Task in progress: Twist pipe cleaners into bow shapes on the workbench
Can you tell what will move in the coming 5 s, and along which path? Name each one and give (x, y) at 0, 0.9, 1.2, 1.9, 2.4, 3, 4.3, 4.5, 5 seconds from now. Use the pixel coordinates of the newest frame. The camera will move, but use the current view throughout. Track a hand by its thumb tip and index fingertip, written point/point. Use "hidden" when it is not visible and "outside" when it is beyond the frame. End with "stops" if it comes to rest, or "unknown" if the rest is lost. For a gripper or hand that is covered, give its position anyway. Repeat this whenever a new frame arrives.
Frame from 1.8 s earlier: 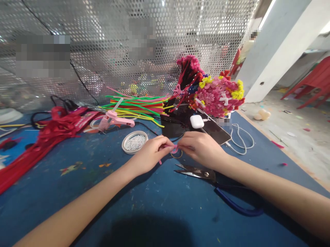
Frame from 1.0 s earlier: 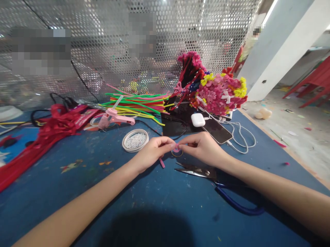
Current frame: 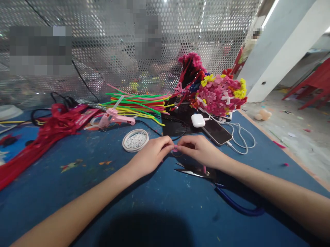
pink pipe cleaner: (175, 149) (174, 141) (164, 131) (168, 134) (155, 133) (159, 133) (168, 117) (164, 132) (168, 134)
left hand: (175, 146)/(174, 152) (172, 136)/(169, 143) (162, 128)/(161, 134) (164, 131)/(166, 136) (153, 125)/(153, 128) (158, 125)/(158, 130) (171, 135)/(174, 139) (174, 140)/(174, 146) (174, 143)/(175, 152)
right hand: (178, 147)/(178, 153) (179, 139)/(180, 144) (179, 136)/(178, 143) (169, 155)/(174, 154) (166, 154)/(168, 157) (166, 154)/(167, 163) (180, 136)/(181, 142) (177, 144)/(180, 152) (177, 145)/(182, 153)

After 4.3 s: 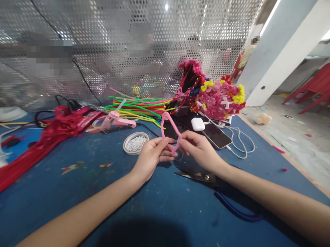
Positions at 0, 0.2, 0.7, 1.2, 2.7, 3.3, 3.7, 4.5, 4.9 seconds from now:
pink pipe cleaner: (168, 121) (164, 135) (168, 138) (166, 138) (154, 140) (152, 139) (152, 141) (156, 136) (160, 133)
left hand: (171, 138)/(174, 142) (174, 143)/(174, 150) (174, 146)/(174, 155) (177, 148)/(176, 160) (175, 146)/(174, 151) (173, 144)/(173, 148) (176, 147)/(171, 148) (168, 143)/(165, 146) (164, 130)/(167, 134)
right hand: (179, 140)/(180, 146) (177, 148)/(180, 155) (176, 148)/(181, 156) (176, 146)/(178, 153) (174, 152)/(176, 150) (176, 150)/(174, 152) (174, 152)/(173, 155) (178, 152)/(182, 153) (178, 153)/(177, 158)

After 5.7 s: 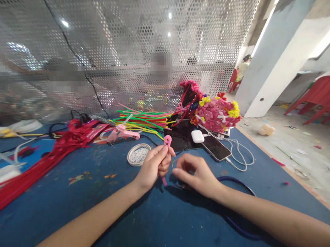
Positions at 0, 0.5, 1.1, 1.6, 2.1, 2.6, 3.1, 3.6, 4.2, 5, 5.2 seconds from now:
pink pipe cleaner: (168, 144) (177, 153) (176, 153) (176, 153) (175, 153) (177, 155) (177, 155) (162, 144) (155, 143) (157, 146) (158, 144)
left hand: (171, 147)/(174, 156) (181, 156)/(183, 167) (175, 150)/(176, 155) (175, 150)/(176, 152) (175, 150)/(175, 153) (178, 153)/(183, 158) (184, 164)/(189, 167) (171, 150)/(176, 149) (160, 146)/(162, 144) (158, 144)/(163, 142) (160, 143)/(163, 145)
right hand: (172, 170)/(176, 172) (177, 152)/(178, 159) (177, 153)/(182, 163) (178, 156)/(182, 165) (177, 155)/(178, 162) (177, 151)/(176, 156) (180, 147)/(180, 149) (168, 174)/(170, 174) (172, 159)/(173, 163) (167, 168)/(169, 175) (165, 173)/(168, 179)

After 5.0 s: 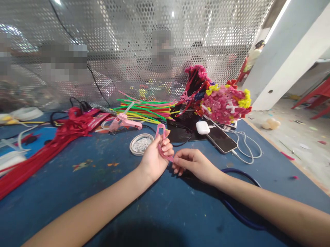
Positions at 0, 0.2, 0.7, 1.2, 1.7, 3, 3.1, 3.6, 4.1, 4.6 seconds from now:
pink pipe cleaner: (161, 136) (162, 134) (185, 155) (186, 155) (190, 159) (192, 145) (192, 148) (183, 146) stops
left hand: (162, 135)/(167, 133) (164, 134)/(168, 136) (188, 151)/(189, 161) (185, 146)/(189, 163) (196, 160)/(189, 177) (197, 164)/(194, 173) (195, 161)/(193, 160) (181, 146)/(183, 147) (181, 147)/(182, 152) (183, 148)/(184, 151)
right hand: (172, 159)/(174, 166) (170, 164)/(173, 170) (182, 148)/(184, 152) (190, 151)/(194, 156) (187, 152)/(189, 158) (194, 130)/(197, 139) (190, 135)/(193, 144) (185, 145)/(183, 153) (184, 147)/(185, 151) (187, 148)/(186, 150)

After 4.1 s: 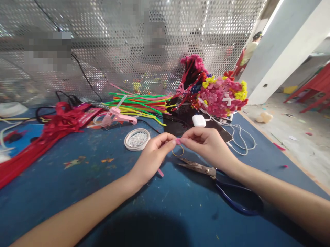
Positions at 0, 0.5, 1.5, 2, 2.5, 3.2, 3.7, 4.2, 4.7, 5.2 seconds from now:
pink pipe cleaner: (178, 141) (180, 141) (182, 136) (182, 128) (158, 167) outside outside outside outside hidden
left hand: (177, 140)/(179, 145) (180, 141)/(181, 144) (175, 136)/(177, 139) (157, 130)/(160, 125) (138, 170)/(143, 169) outside outside outside outside unknown
right hand: (180, 140)/(182, 144) (183, 141)/(182, 143) (195, 135)/(193, 139) (207, 134)/(202, 135) (179, 168)/(177, 167) outside outside outside outside unknown

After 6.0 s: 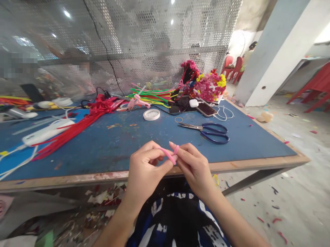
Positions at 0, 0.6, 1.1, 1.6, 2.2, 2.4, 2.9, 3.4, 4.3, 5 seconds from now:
pink pipe cleaner: (173, 155) (172, 166) (173, 159) (168, 155) (169, 157) (169, 155) (166, 157) (165, 150) (167, 148) (171, 145)
left hand: (175, 157)/(175, 159) (171, 173)/(169, 177) (173, 159)/(170, 165) (167, 157)/(166, 163) (167, 155)/(167, 159) (165, 153)/(165, 155) (159, 157)/(159, 158) (164, 147)/(167, 156) (167, 145)/(166, 148) (173, 139)/(171, 141)
right hand: (177, 157)/(167, 145) (173, 168)/(163, 168) (175, 156)/(171, 159) (171, 158)/(166, 155) (175, 154)/(173, 159) (177, 150)/(175, 156) (171, 152)/(172, 156) (170, 145)/(172, 152) (172, 142)/(169, 145) (177, 138)/(176, 142)

